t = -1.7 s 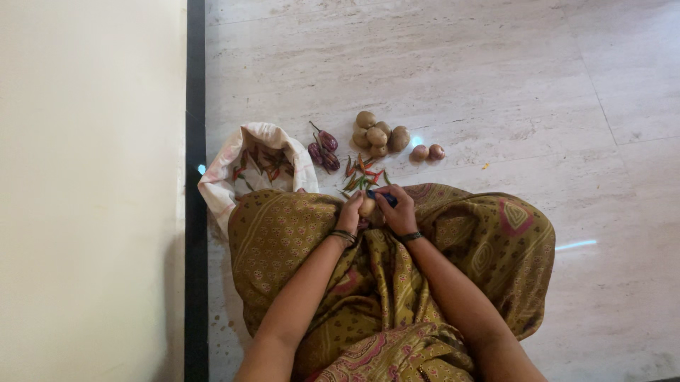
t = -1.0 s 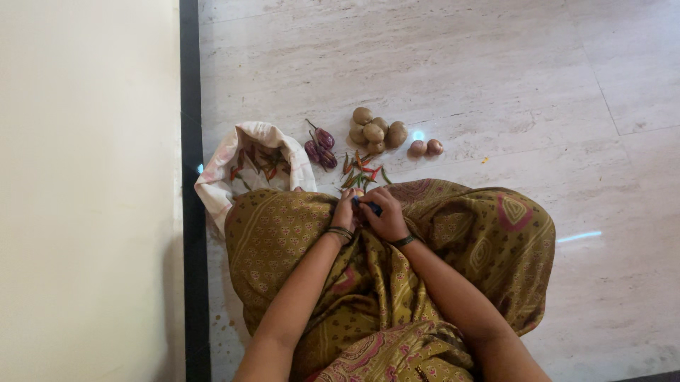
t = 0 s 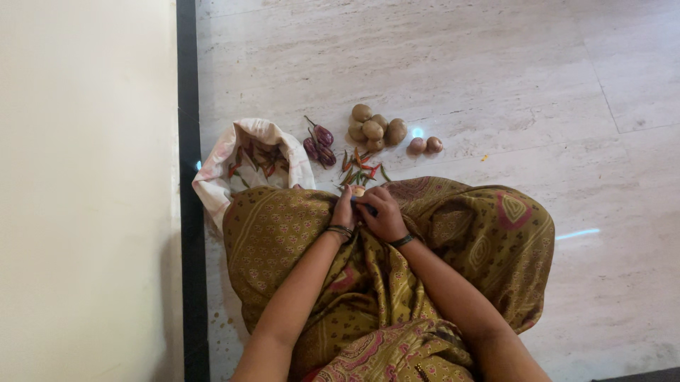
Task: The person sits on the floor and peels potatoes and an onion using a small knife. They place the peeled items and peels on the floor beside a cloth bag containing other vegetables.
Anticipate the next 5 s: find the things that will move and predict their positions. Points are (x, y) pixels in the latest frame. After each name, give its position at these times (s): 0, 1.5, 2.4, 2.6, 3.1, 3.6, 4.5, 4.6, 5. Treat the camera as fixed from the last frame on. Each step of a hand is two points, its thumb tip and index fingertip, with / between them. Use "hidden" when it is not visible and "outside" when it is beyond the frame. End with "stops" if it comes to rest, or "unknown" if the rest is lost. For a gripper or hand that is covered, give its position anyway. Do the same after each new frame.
small blue-handled knife: (365, 207) (366, 199) (373, 191) (361, 204) (360, 202) (362, 203) (372, 192) (378, 187) (378, 190)
right hand: (362, 206)/(361, 200) (365, 198)/(365, 192) (370, 189)/(372, 184) (358, 205)/(357, 199) (359, 202)/(358, 196) (360, 205)/(359, 198) (370, 189)/(372, 184) stops

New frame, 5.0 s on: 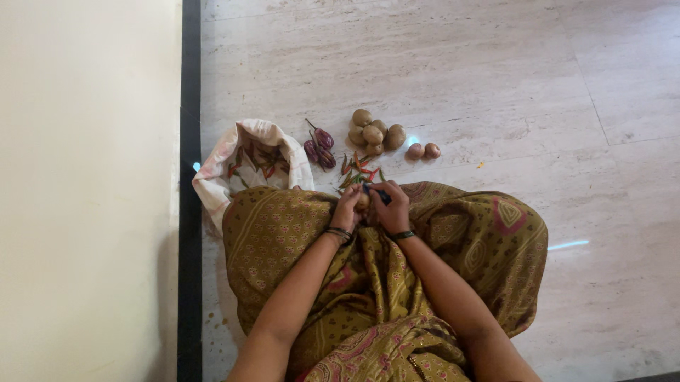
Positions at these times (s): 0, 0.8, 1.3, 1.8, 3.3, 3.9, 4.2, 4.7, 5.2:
small blue-handled knife: (377, 193) (376, 195) (380, 192) (382, 190) (372, 198) (374, 197) (367, 206) (367, 203) (379, 195)
right hand: (373, 192)/(374, 186) (373, 192)/(374, 188) (376, 188)/(378, 185) (378, 187)/(379, 184) (371, 197)/(371, 191) (371, 196)/(371, 188) (365, 202)/(363, 195) (366, 202)/(365, 196) (376, 193)/(376, 187)

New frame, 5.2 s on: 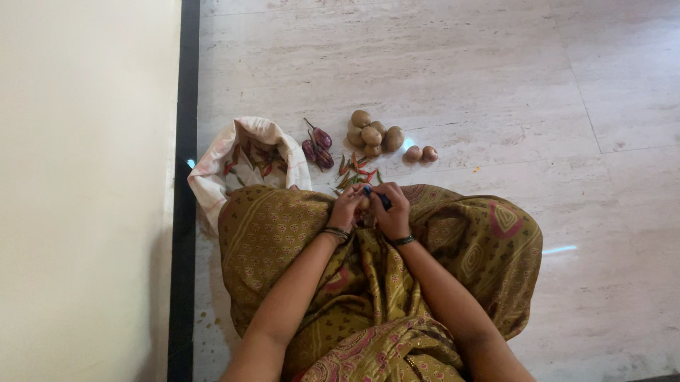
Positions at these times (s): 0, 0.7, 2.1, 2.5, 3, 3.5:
small blue-handled knife: (377, 196) (371, 198) (379, 192) (365, 205) stops
right hand: (374, 194)/(375, 188) (368, 198)/(370, 192) (376, 190)/(377, 187) (361, 202)/(362, 196) stops

